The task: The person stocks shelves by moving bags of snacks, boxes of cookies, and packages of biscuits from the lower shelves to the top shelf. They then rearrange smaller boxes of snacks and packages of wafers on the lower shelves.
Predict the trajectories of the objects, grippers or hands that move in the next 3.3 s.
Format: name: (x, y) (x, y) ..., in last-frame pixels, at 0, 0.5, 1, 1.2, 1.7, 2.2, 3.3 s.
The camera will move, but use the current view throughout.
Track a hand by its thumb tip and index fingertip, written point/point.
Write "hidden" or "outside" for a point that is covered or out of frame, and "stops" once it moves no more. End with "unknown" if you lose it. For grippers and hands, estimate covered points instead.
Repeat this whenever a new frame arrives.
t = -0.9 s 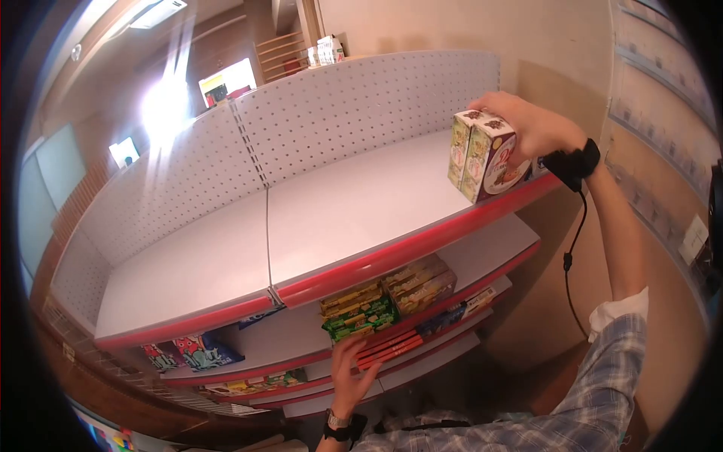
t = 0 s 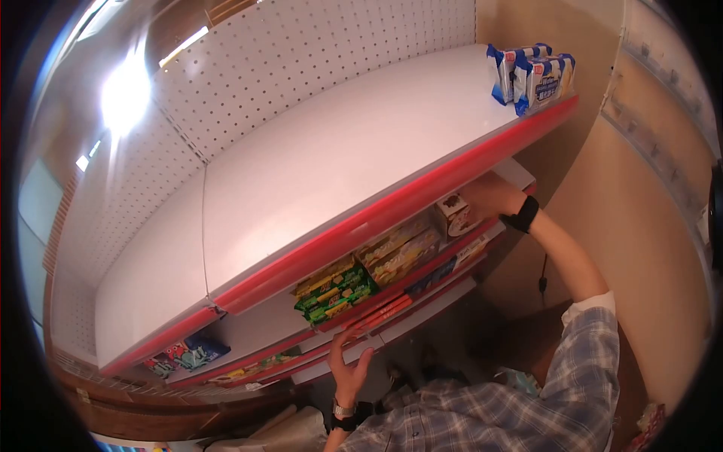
pair of blue and white snack packs: (532, 78) (532, 78) (532, 78) (532, 78) (520, 66) (532, 182) (510, 182)
left hand: (372, 348)/(352, 328) (376, 347)/(356, 325) (382, 342)/(362, 318) (381, 340)/(360, 317) (372, 336)/(351, 314) (400, 340)/(383, 318) (386, 364)/(378, 347)
right hand: (475, 222)/(448, 182) (470, 232)/(440, 190) (568, 90)/(530, 46) (557, 78)/(507, 27) (537, 89)/(516, 31) (536, 195)/(518, 166) (519, 236)/(518, 199)

